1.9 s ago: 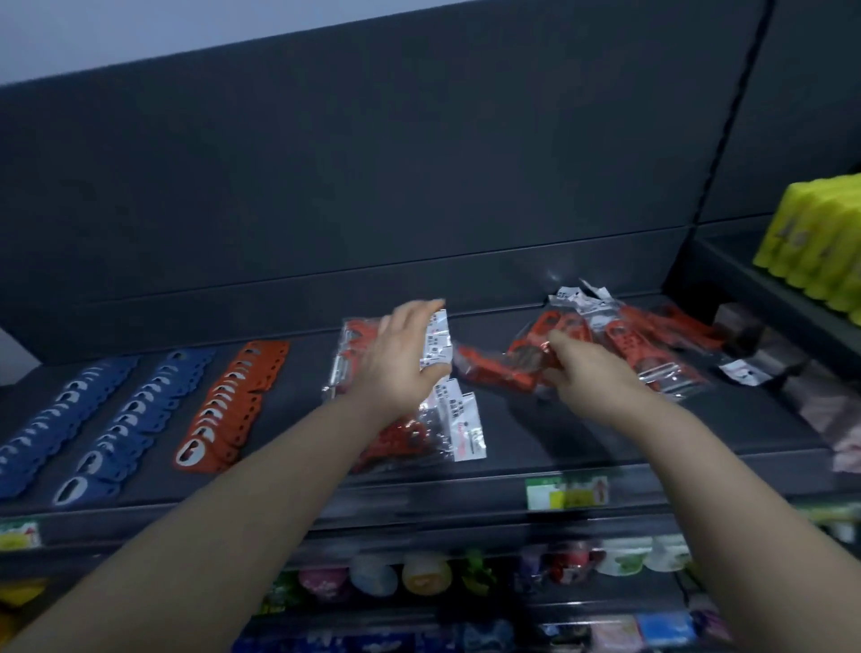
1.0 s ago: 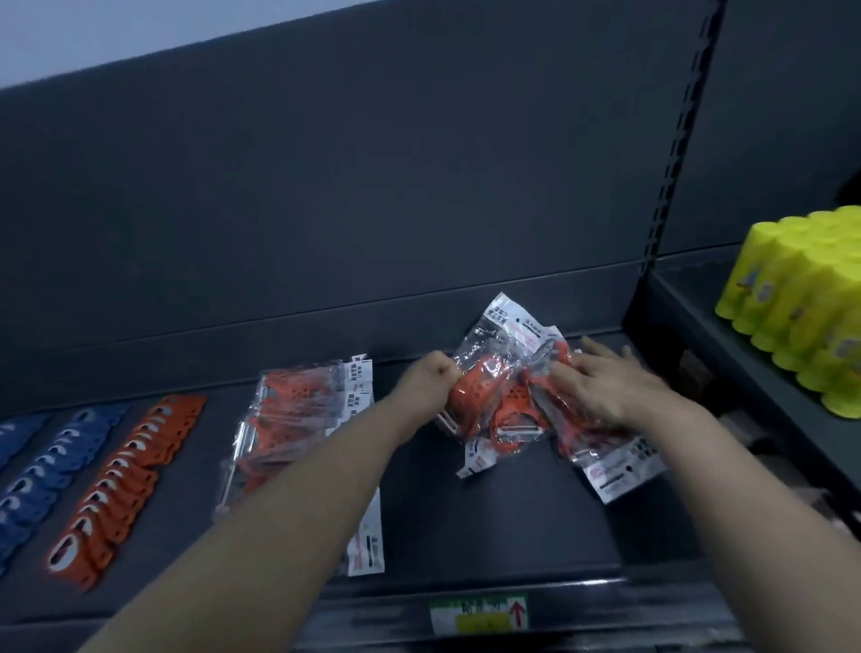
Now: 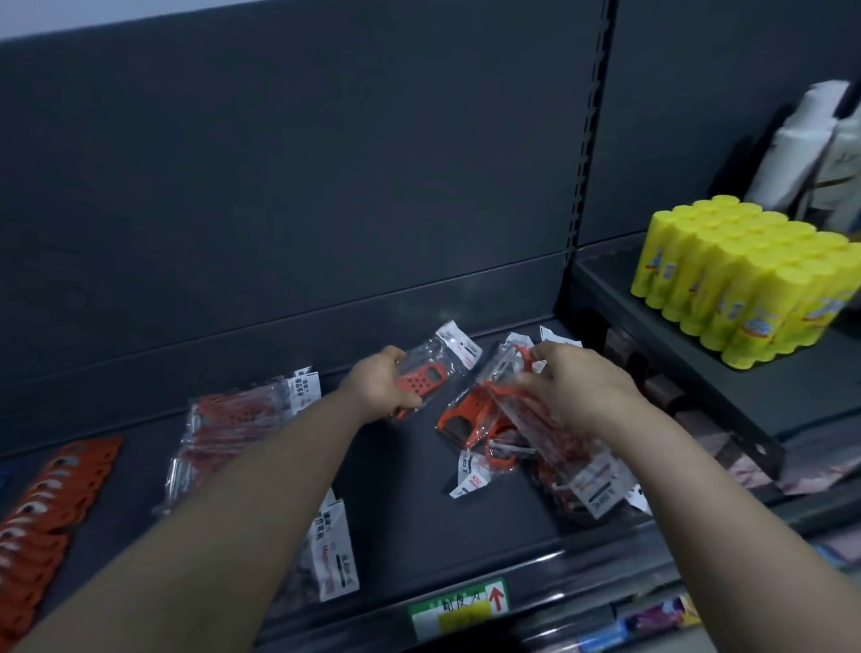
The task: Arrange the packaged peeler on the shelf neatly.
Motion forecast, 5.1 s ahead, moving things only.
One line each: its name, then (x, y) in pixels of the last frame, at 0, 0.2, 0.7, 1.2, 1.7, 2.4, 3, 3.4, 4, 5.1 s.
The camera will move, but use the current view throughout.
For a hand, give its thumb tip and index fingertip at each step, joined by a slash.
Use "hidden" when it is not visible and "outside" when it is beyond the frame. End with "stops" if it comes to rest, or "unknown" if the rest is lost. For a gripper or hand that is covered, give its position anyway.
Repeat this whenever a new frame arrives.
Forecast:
bagged orange peeler: (490, 438) (490, 438) (490, 438) (490, 438) (490, 438) (490, 438) (515, 461) (497, 440) (466, 398) hidden
bagged orange peeler: hidden hidden hidden hidden (511, 406) (508, 404) (486, 386) hidden hidden hidden
bagged orange peeler: hidden hidden hidden hidden hidden hidden hidden (564, 462) (564, 462) (543, 453)
pile of bagged orange peelers: (552, 431) (548, 434) (544, 428) (592, 439) stops
left hand: (422, 399)/(409, 364) (421, 353)/(413, 322) (407, 375)/(407, 366) (499, 410)/(466, 408) (460, 378)/(441, 370) (477, 408)/(484, 416) (505, 408)/(477, 418) (491, 402)/(474, 406) (411, 375)/(408, 372) (544, 479)/(517, 450)
right hand: (505, 370)/(526, 362) (480, 361)/(479, 340) (496, 361)/(485, 350) (519, 416)/(515, 399) (525, 415)/(525, 396) (543, 450)/(531, 404) (538, 450)/(530, 404) (527, 438)/(528, 402) (485, 391)/(476, 355) (573, 436)/(560, 410)

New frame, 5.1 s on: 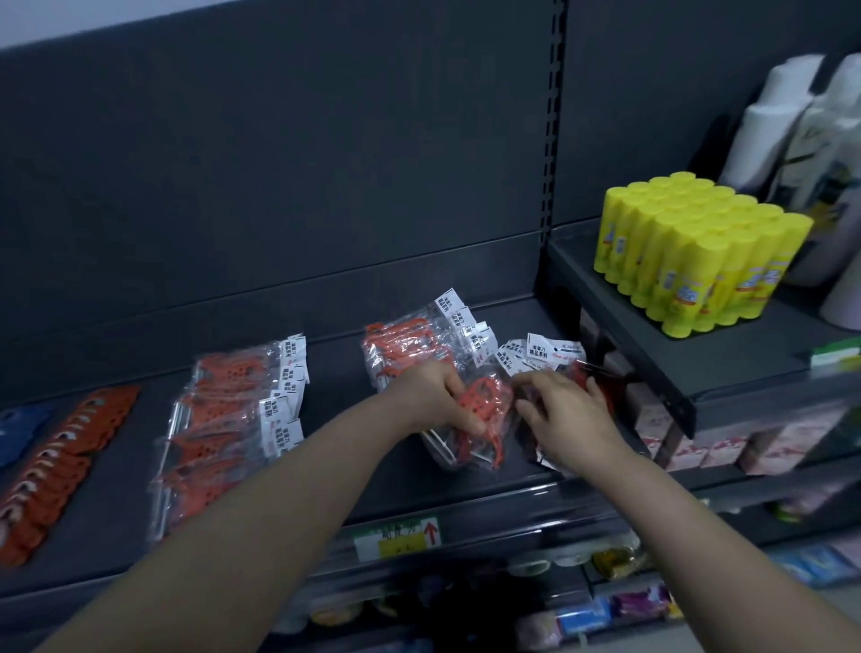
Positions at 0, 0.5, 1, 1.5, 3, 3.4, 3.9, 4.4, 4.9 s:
bagged orange peeler: (482, 408) (434, 375) (427, 375) hidden hidden hidden hidden hidden hidden
bagged orange peeler: hidden (472, 419) (496, 420) (436, 372) (428, 383) hidden hidden hidden hidden
bagged orange peeler: hidden hidden hidden hidden (561, 409) (537, 375) (398, 324) (108, 387) (86, 433)
bagged orange peeler: hidden hidden hidden hidden (543, 449) (516, 408) (441, 353) (210, 487) (186, 501)
left hand: (485, 433)/(464, 407) (433, 384)/(416, 367) (485, 426)/(480, 414) (406, 368)/(420, 357) (575, 426)/(524, 404) (536, 393)/(519, 390) (405, 357)/(403, 359) (112, 411)/(113, 425) (89, 454)/(79, 462)
right hand: (520, 398)/(513, 376) (503, 400)/(502, 380) (522, 408)/(523, 376) (519, 407)/(521, 384) (566, 421)/(554, 398) (569, 399)/(548, 370) (433, 350)/(443, 335) (263, 449)/(228, 434) (205, 506)/(180, 460)

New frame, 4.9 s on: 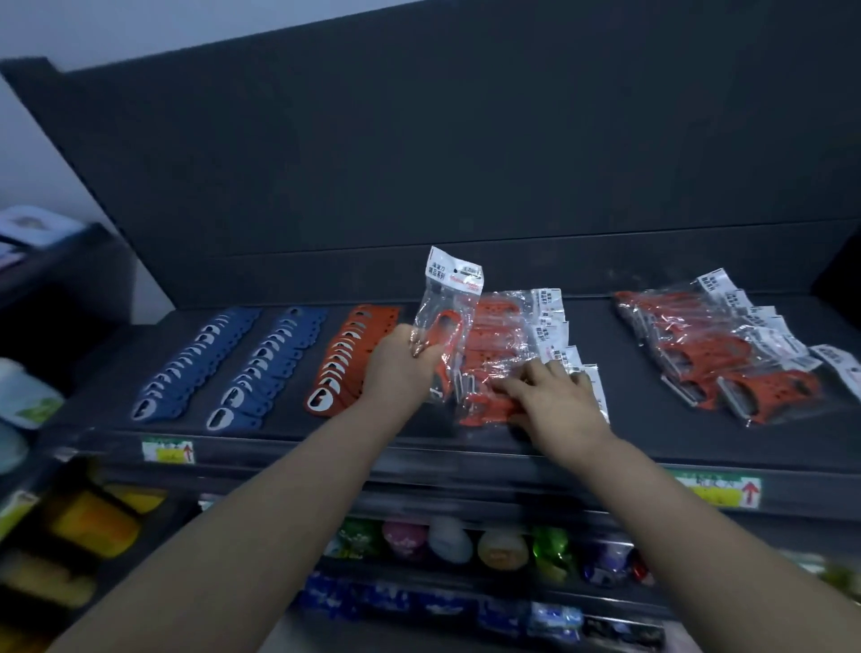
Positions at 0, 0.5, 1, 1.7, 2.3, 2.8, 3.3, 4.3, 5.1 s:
bagged orange peeler: (444, 326) (509, 292) (634, 324) (791, 409) (741, 396) (739, 399) (742, 399) (757, 406) (757, 406)
bagged orange peeler: (504, 404) (552, 408) (589, 401) (589, 401) (589, 401) hidden hidden (514, 416) (488, 427)
row of bagged orange peelers: (509, 350) (509, 350) (509, 350) (509, 350) (509, 350) (509, 350) (509, 350) (507, 360) (501, 371)
left hand: (443, 344)/(434, 349) (502, 306)/(494, 297) (620, 345)/(612, 324) (793, 408)/(783, 373) (781, 359)/(765, 354) (709, 331)/(695, 321) (739, 368)/(728, 353) (482, 377)/(463, 361) (479, 289)/(463, 295)
right hand: (511, 413)/(490, 369) (544, 383)/(530, 380) (745, 385)/(740, 370) (809, 425)/(785, 356) (756, 420)/(759, 358) (758, 410)/(756, 348) (759, 405)/(760, 334) (576, 393)/(576, 344) (535, 388)/(559, 323)

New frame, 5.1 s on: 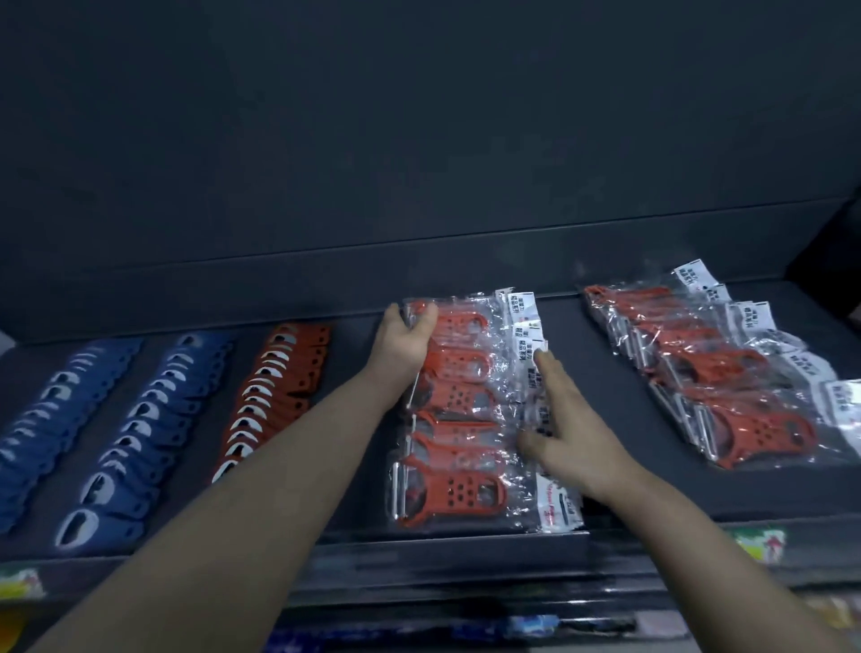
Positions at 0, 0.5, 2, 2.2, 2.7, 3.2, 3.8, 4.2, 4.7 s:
bagged orange peeler: (639, 291) (639, 291) (639, 291) (639, 291) (639, 291) (639, 291) (639, 291) (639, 291) (664, 293)
bagged orange peeler: (457, 493) (457, 493) (499, 480) (506, 484) hidden hidden hidden hidden hidden
row of bagged orange peelers: (464, 401) (471, 399) (490, 392) (497, 396) (501, 370) stops
pile of bagged orange peelers: (706, 364) (706, 364) (706, 364) (706, 364) (704, 364) (742, 378) (734, 386) (719, 388) (711, 396)
left hand: (430, 302)/(410, 305) (407, 346)/(383, 329) (461, 356)/(438, 340) (479, 360)/(480, 331) (672, 330)/(637, 296) (761, 342)/(739, 329) (716, 336)/(702, 310) (708, 329)/(688, 303) (745, 300)/(717, 285)
right hand: (512, 433)/(534, 345) (513, 405)/(542, 339) (502, 442)/(512, 425) (540, 428)/(534, 414) (790, 383)/(788, 352) (819, 399)/(788, 363) (795, 407)/(776, 386) (772, 363)/(747, 337) (763, 345)/(757, 303)

